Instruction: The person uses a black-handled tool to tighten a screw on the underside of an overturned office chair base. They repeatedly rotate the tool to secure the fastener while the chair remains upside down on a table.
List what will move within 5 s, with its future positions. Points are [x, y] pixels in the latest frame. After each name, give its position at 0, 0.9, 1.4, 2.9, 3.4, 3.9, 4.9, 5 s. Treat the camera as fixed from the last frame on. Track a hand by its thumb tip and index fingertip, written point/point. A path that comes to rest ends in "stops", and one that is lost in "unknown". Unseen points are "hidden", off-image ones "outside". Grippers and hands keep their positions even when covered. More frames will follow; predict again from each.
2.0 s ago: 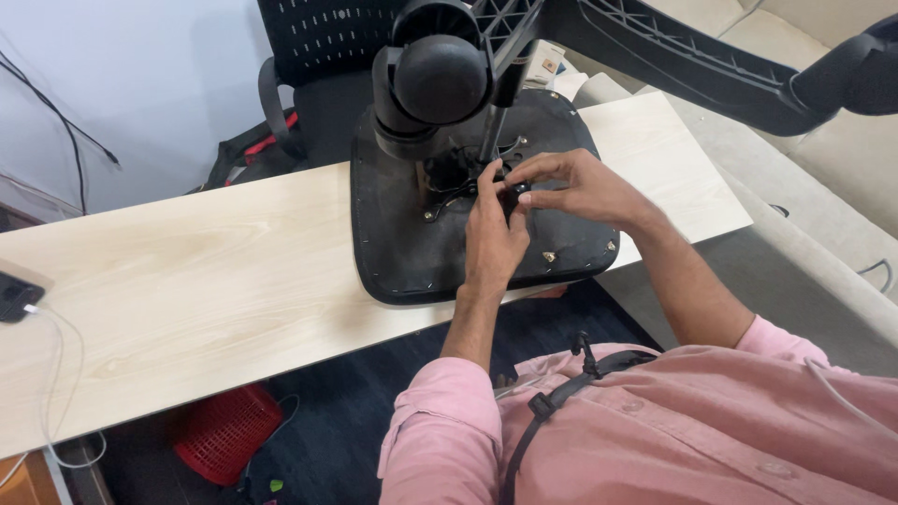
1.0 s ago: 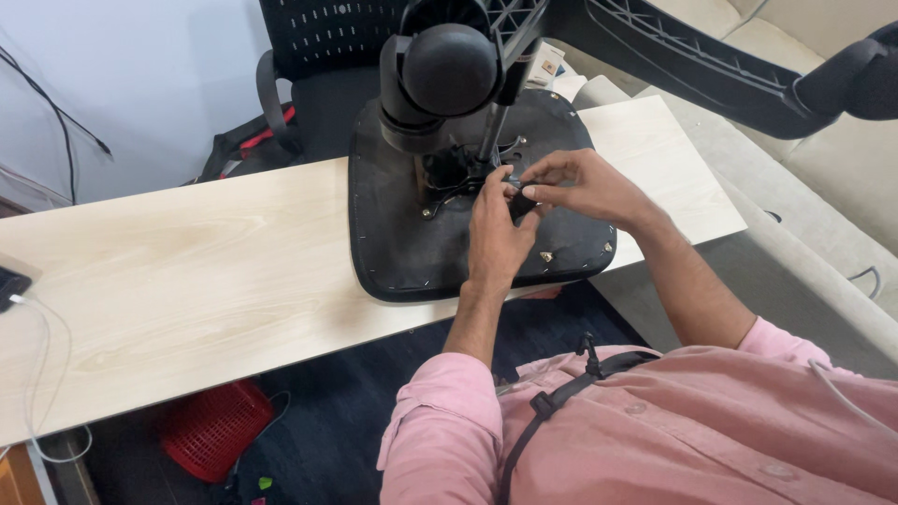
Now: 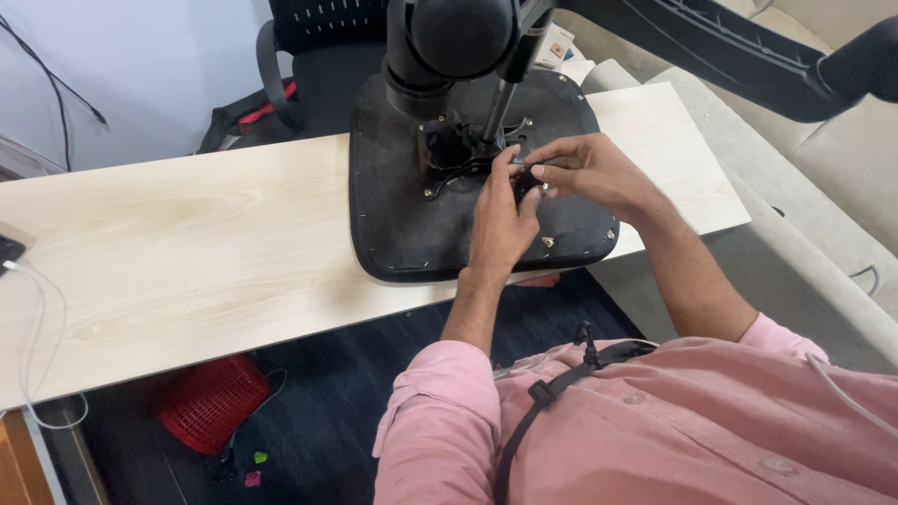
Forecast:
right hand: [536, 175]/[529, 163] [533, 179]/[536, 167] [533, 180]/[528, 160] [527, 189]/[526, 164] [535, 182]/[527, 160] [532, 184]/[524, 167] stops

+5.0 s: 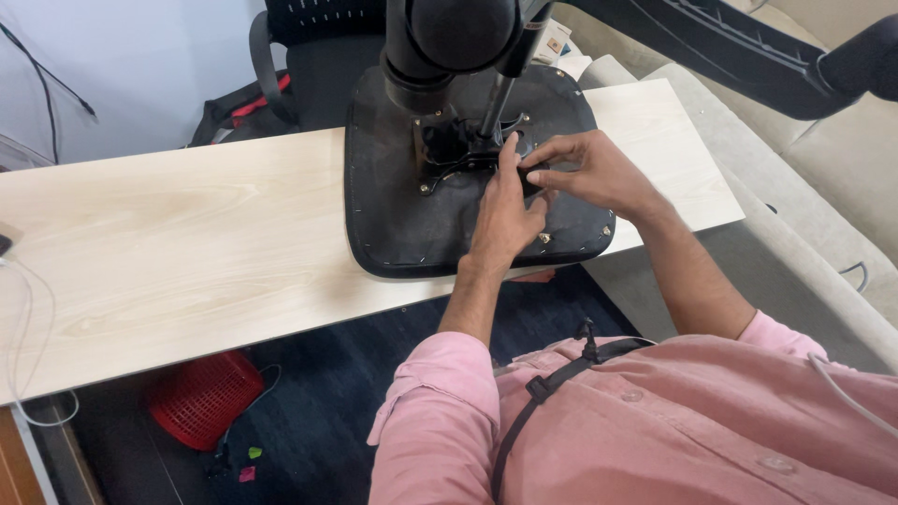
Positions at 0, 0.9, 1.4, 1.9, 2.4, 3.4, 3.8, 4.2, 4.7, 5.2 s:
left hand: [548, 198]/[511, 135] [549, 197]/[517, 142] [533, 196]/[519, 140] [545, 198]/[511, 139] [539, 199]/[511, 153] [542, 197]/[510, 138] [547, 198]/[513, 134] [547, 198]/[512, 136] [529, 192]/[508, 141] [541, 190]/[527, 169]
right hand: [527, 179]/[521, 162] [536, 175]/[539, 158] [525, 187]/[521, 151] [531, 184]/[518, 162] [532, 185]/[539, 168] [528, 185]/[520, 163] [533, 180]/[528, 162] [535, 182]/[535, 160] [528, 187]/[528, 154] [530, 185]/[517, 163]

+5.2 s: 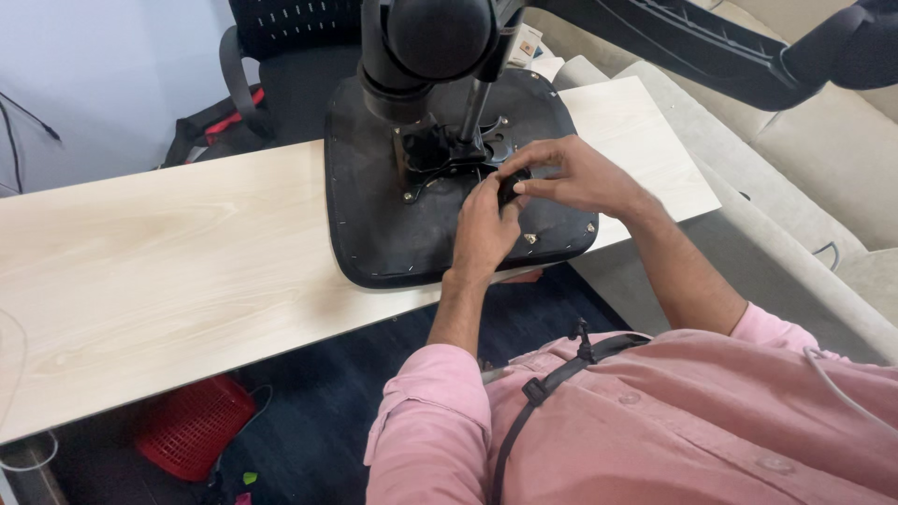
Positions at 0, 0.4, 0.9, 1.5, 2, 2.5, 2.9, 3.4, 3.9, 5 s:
black-handled screwdriver: [511, 185] [507, 188] [512, 187] [511, 186] [521, 192] [520, 196] [523, 202] [524, 204] [524, 204] [513, 191]
left hand: [526, 195]/[511, 175] [522, 199]/[507, 177] [520, 203]/[501, 170] [522, 201]/[505, 174] [533, 204]/[518, 179] [534, 212]/[517, 185] [536, 216]/[520, 189] [537, 218]/[521, 192] [537, 218]/[518, 191] [530, 203]/[512, 177]
right hand: [514, 192]/[500, 170] [515, 193]/[507, 173] [518, 195]/[503, 175] [515, 195]/[510, 171] [700, 40]/[659, 41] [675, 104]/[652, 99] [700, 129]/[685, 126] [705, 115]/[691, 107] [596, 97]/[582, 86] [529, 194]/[506, 176]

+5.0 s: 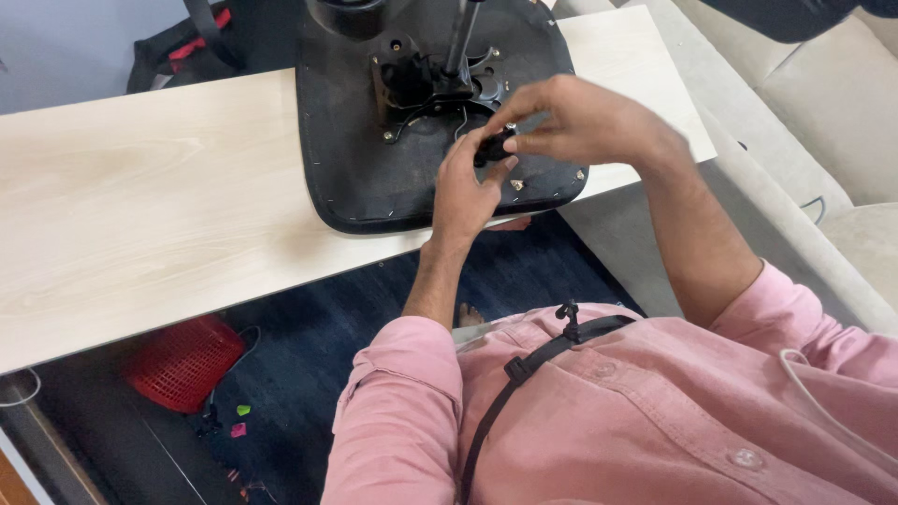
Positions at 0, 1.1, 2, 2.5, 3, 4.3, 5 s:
black-handled screwdriver: [495, 144] [486, 147] [475, 149] [485, 145] [487, 150] [497, 137] [497, 145]
left hand: [514, 160]/[497, 129] [502, 158]/[477, 121] [496, 160]/[478, 131] [499, 158]/[482, 128] [496, 165]/[478, 123] [512, 159]/[491, 126] [497, 164]/[489, 126]
right hand: [512, 149]/[488, 126] [483, 160]/[468, 135] [480, 148]/[486, 131] [485, 159]/[475, 129] [491, 165]/[475, 140] [500, 155]/[483, 125] [496, 162]/[484, 128]

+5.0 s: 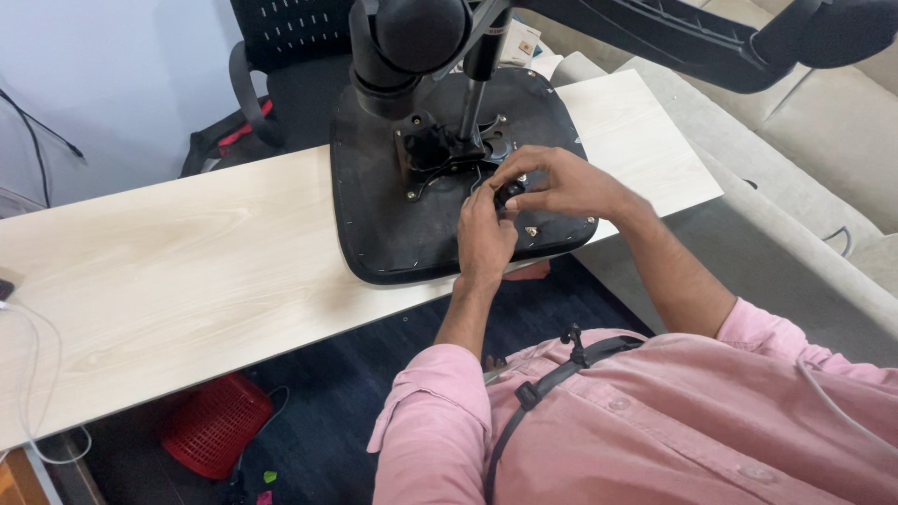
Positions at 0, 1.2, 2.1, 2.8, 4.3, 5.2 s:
left hand: [509, 212]/[498, 180] [517, 212]/[502, 192] [536, 220]/[510, 185] [526, 213]/[506, 190] [530, 218]/[504, 178] [539, 217]/[499, 172]
right hand: [508, 209]/[495, 182] [519, 210]/[506, 194] [521, 220]/[507, 198] [523, 215]/[508, 185] [519, 215]/[509, 185] [521, 213]/[513, 193]

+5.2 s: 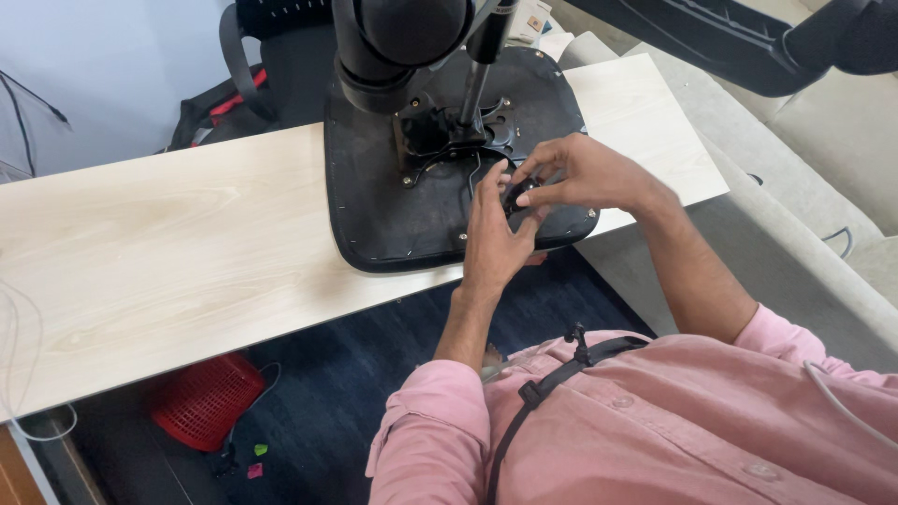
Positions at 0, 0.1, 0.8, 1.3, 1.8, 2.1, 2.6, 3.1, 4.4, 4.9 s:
left hand: [542, 210]/[502, 160] [531, 209]/[501, 166] [530, 209]/[496, 162] [524, 206]/[503, 156] [529, 198]/[500, 150] [527, 198]/[503, 153] [537, 204]/[494, 150] [524, 205]/[498, 155] stops

